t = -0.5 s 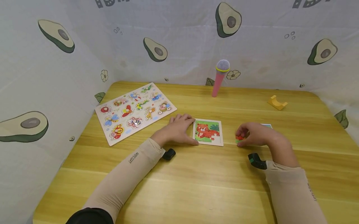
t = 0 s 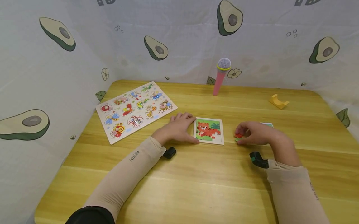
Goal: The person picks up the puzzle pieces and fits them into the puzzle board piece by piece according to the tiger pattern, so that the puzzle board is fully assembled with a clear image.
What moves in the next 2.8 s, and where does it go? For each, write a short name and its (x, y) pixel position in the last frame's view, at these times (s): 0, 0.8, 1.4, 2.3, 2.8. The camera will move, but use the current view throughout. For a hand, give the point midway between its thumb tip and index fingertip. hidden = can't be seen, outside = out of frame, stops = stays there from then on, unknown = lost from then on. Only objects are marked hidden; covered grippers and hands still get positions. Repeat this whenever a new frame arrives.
red and green tiger puzzle piece: (238, 137) (217, 136) stops
right hand: (243, 140) (222, 139) stops

